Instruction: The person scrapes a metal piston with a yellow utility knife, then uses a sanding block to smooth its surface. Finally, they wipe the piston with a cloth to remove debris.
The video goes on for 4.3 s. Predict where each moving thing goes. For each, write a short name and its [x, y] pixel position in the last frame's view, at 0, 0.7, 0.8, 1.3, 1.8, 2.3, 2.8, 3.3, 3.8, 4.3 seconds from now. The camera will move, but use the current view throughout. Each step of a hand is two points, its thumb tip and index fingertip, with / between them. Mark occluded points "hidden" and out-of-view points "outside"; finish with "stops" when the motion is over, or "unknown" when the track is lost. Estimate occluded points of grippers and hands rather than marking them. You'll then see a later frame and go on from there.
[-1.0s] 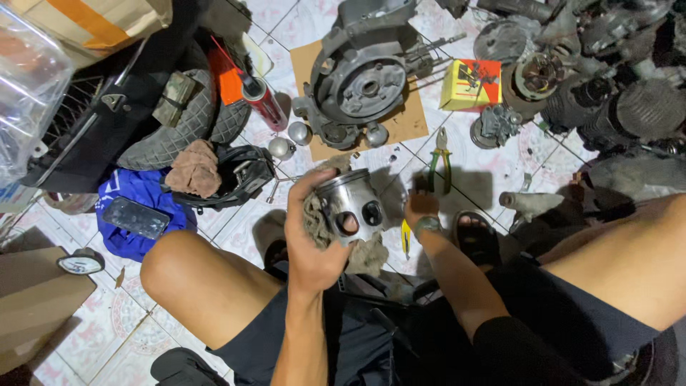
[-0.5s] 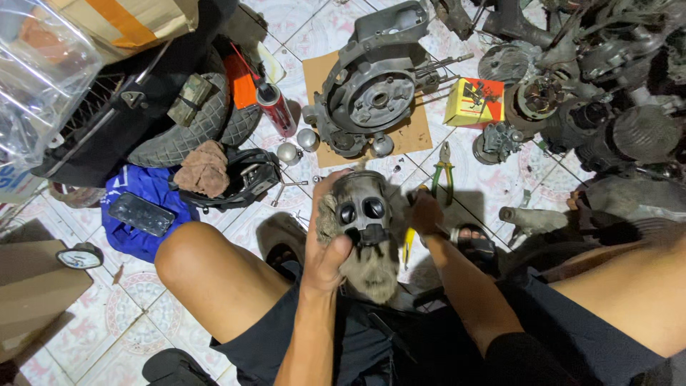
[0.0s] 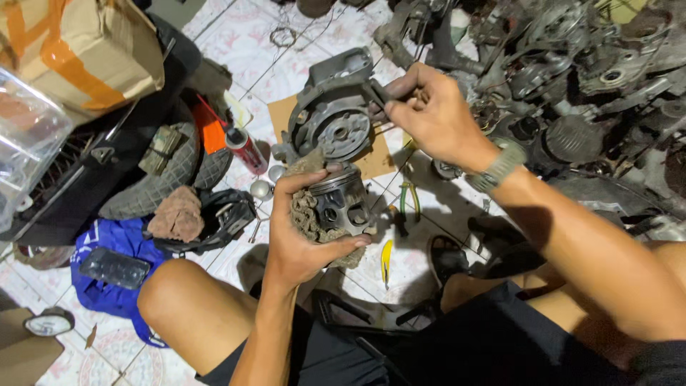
metal piston: [341, 200] [376, 183] [369, 181] [332, 175] [330, 176] [327, 179] [331, 183] [338, 184] [347, 191] [349, 200]
dirty gray-brown cloth: [307, 214] [345, 194] [338, 191] [309, 186] [311, 190] [309, 193] [313, 194] [319, 195] [327, 198] [329, 207]
small dark sanding block: [376, 96] [423, 167] [414, 165] [363, 156] [358, 165] [355, 160] [362, 167] [367, 170] [367, 167] [374, 185]
left hand: [367, 241]/[322, 177] [396, 219]/[357, 160] [388, 216]/[353, 156] [344, 195]/[319, 147] [348, 198]/[315, 154] [351, 201]/[313, 161] [354, 201]/[317, 162] [354, 202]/[326, 161] [359, 210]/[339, 169] [360, 212]/[342, 172]
right hand: [389, 111]/[394, 103] [408, 177]/[412, 159] [397, 178]/[402, 160] [352, 159]/[346, 144] [349, 162]/[346, 155] [343, 165]/[353, 158] [345, 170]/[351, 164] [347, 177]/[354, 175] [356, 179]/[363, 182] [361, 183]/[366, 188]

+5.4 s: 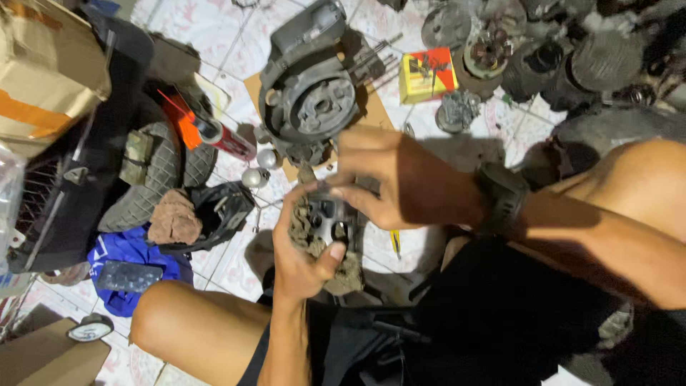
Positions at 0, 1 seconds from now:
metal piston: [329, 218] [316, 222]
dirty gray-brown cloth: [303, 228] [289, 237]
small dark sanding block: [349, 187] [349, 221]
left hand: [340, 245]/[320, 188] [327, 251]/[304, 187]
right hand: [337, 199]/[345, 205] [341, 240]/[325, 224]

